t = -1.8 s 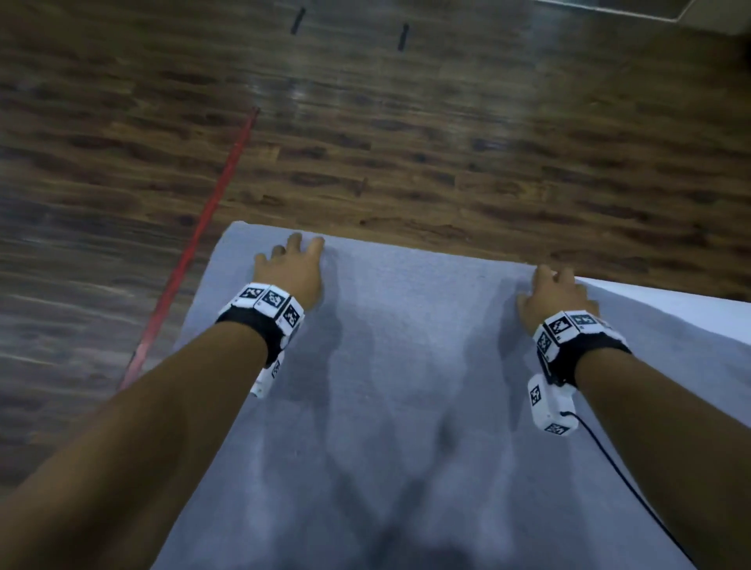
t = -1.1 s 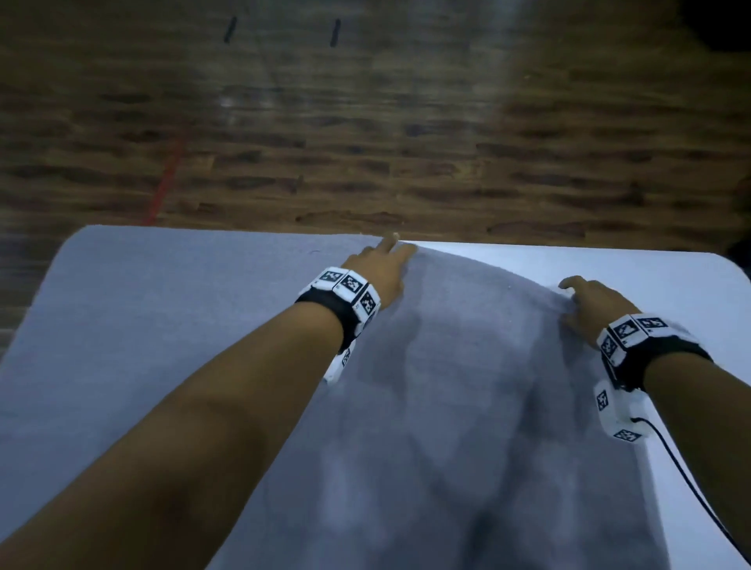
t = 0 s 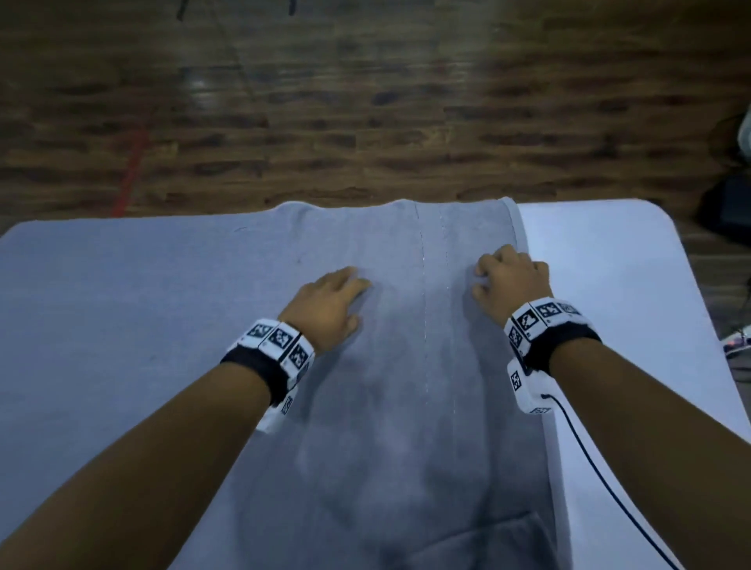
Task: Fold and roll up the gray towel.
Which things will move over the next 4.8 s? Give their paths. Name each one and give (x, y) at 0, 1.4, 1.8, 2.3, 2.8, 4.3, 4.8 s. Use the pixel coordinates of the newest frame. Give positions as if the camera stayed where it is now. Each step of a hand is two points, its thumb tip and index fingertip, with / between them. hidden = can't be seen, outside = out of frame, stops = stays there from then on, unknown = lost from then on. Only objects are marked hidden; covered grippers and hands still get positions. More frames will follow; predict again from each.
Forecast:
gray towel: (223, 341) (227, 528) (250, 549) (228, 528) (170, 510) (333, 437) (365, 424)
left hand: (358, 317)/(365, 281) outside outside outside outside (555, 484)/(540, 467) (572, 475)/(543, 465)
right hand: (482, 284)/(483, 274) outside outside outside outside (603, 443)/(559, 428) (588, 420)/(561, 420)

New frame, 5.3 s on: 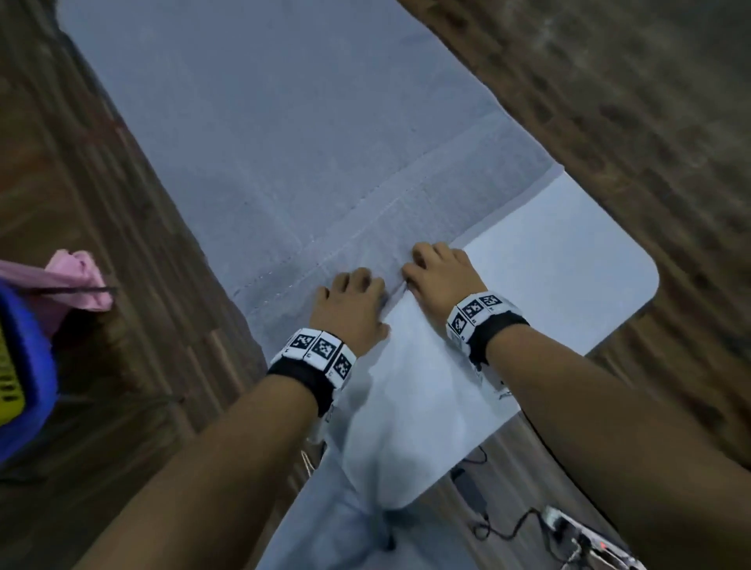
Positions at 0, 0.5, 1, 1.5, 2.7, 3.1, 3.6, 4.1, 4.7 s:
gray towel: (311, 141) (298, 117) (320, 118) (306, 107) (356, 99) (353, 96) (337, 98) (315, 106) (286, 121)
left hand: (385, 323)/(378, 293) (317, 331)/(324, 322) (260, 360)/(266, 352) (254, 367)/(257, 372) (375, 328)/(350, 319) (369, 328)/(350, 321) (341, 337)/(336, 326) (305, 339)/(304, 333) (225, 362)/(225, 358)
right hand: (411, 281)/(409, 276) (402, 261)/(406, 264) (399, 260)/(405, 262) (394, 265)/(403, 262) (559, 157)/(539, 163) (546, 146)/(549, 132) (454, 247)/(444, 236) (438, 222)/(432, 221) (434, 218)/(438, 217)

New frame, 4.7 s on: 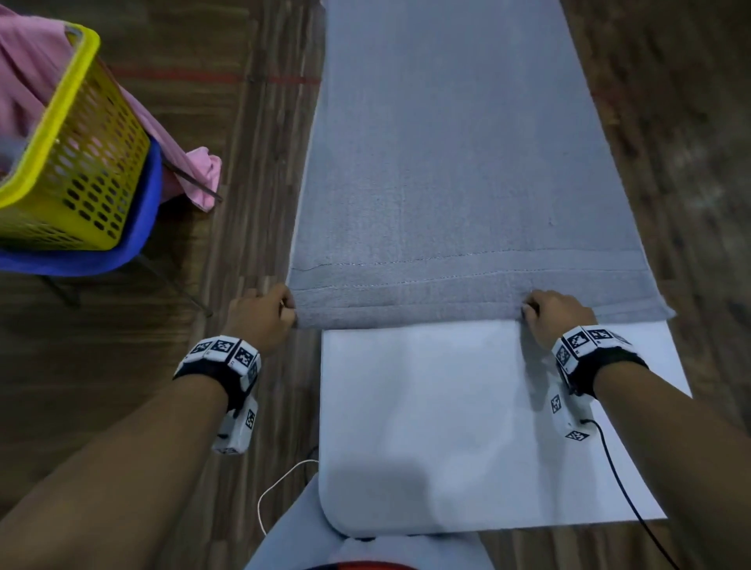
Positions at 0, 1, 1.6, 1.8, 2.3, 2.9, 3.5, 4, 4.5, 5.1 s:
gray towel: (458, 159) (514, 148) (513, 153) (511, 153) (511, 159) (509, 164) (491, 165) (495, 150) (501, 152) (483, 153)
left hand: (287, 312)/(289, 309) (397, 322)/(389, 310) (398, 314)/(386, 307) (393, 308)/(386, 300) (390, 319)/(381, 317) (367, 357)/(364, 335) (321, 327)/(314, 305) (359, 322)/(357, 318) (359, 312)/(350, 300) (306, 315)/(310, 309)
right hand: (526, 305)/(529, 306) (635, 301)/(619, 288) (636, 292)/(654, 279) (605, 317)/(604, 296) (610, 305)/(607, 302) (554, 336)/(557, 325) (558, 332)/(559, 317) (596, 304)/(594, 295) (597, 308)/(588, 293) (568, 315)/(573, 295)

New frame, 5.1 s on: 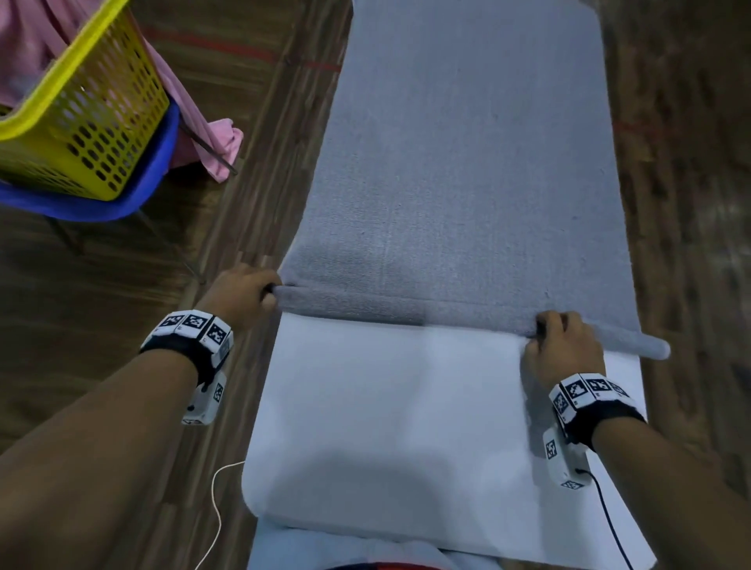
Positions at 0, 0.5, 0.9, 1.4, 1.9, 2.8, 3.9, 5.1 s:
gray towel: (472, 162) (470, 156) (491, 156) (510, 189) (503, 188) (485, 175) (504, 176) (501, 173)
left hand: (267, 297)/(272, 291) (331, 330)/(338, 308) (344, 313)/(342, 305) (352, 347)/(339, 334) (344, 344)/(337, 319) (266, 299)/(272, 278) (324, 321)/(312, 308) (322, 315)/(322, 304)
right hand: (536, 345)/(546, 326) (569, 351)/(576, 331) (585, 336)/(584, 324) (611, 398)/(610, 382) (595, 370)/(603, 360) (569, 374)/(574, 356) (560, 351)/(562, 325) (599, 326)/(591, 314)

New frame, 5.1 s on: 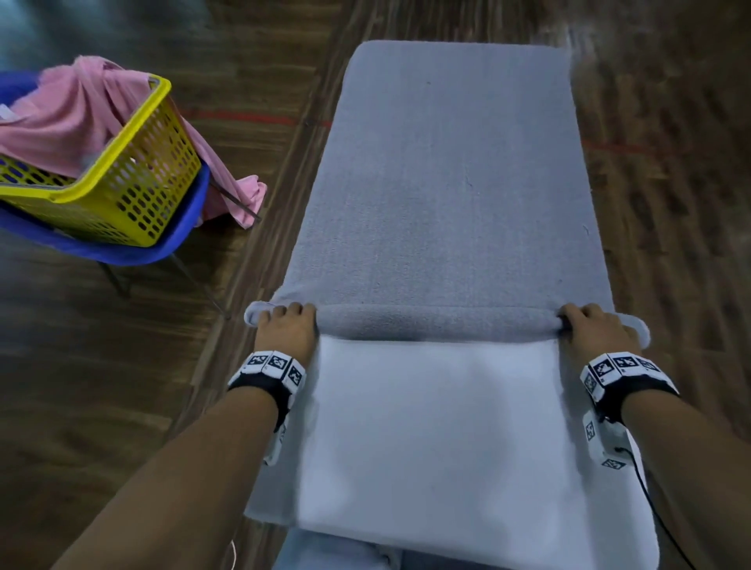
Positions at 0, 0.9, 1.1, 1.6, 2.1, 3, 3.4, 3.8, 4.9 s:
gray towel: (453, 190) (463, 201) (464, 196) (461, 198) (460, 197) (461, 206) (456, 206) (451, 225) (447, 230)
left hand: (304, 324)/(306, 315) (323, 333)/(328, 307) (319, 324)/(319, 315) (335, 335)/(333, 310) (328, 313)/(323, 314) (341, 322)/(342, 309) (342, 338)/(347, 312) (336, 334)/(334, 324) (352, 380)/(351, 358)
right hand: (570, 326)/(564, 315) (554, 347)/(549, 327) (563, 331)/(562, 327) (542, 350)/(546, 328) (553, 331)/(554, 333) (555, 332)/(554, 326) (543, 355)/(536, 329) (541, 359)/(542, 359) (495, 375)/(508, 355)

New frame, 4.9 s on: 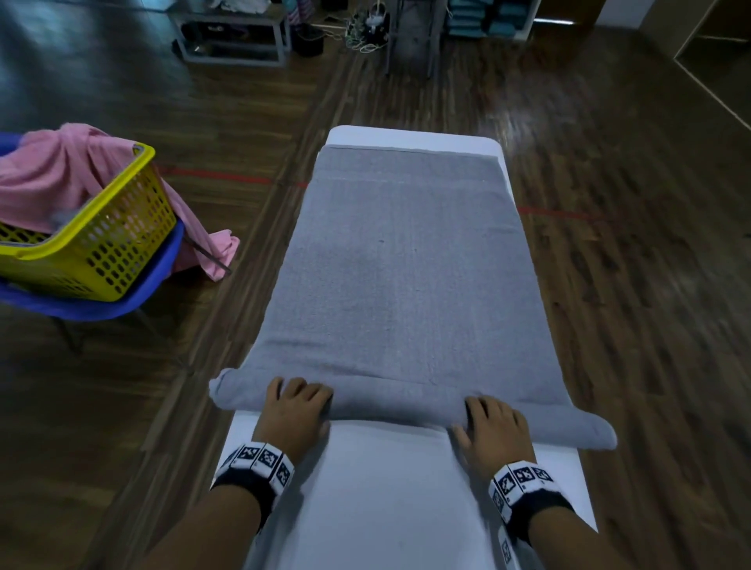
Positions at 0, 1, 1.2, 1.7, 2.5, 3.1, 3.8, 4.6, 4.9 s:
gray towel: (408, 291) (404, 295) (404, 298) (405, 296) (400, 272) (397, 268) (407, 294) (417, 381) (422, 393)
left hand: (321, 436)/(320, 415) (322, 388)/(322, 378) (322, 373)/(325, 355) (326, 382)/(327, 363) (307, 329)/(306, 316) (300, 324)/(303, 309) (321, 354)/(339, 331) (323, 451)/(317, 435) (328, 448)/(331, 426)
right hand: (455, 427)/(467, 406) (480, 401)/(478, 390) (482, 384)/(486, 373) (469, 379)/(468, 365) (457, 334)/(458, 316) (454, 316)/(458, 311) (488, 378)/(487, 349) (516, 472)/(515, 452) (529, 458)/(535, 448)

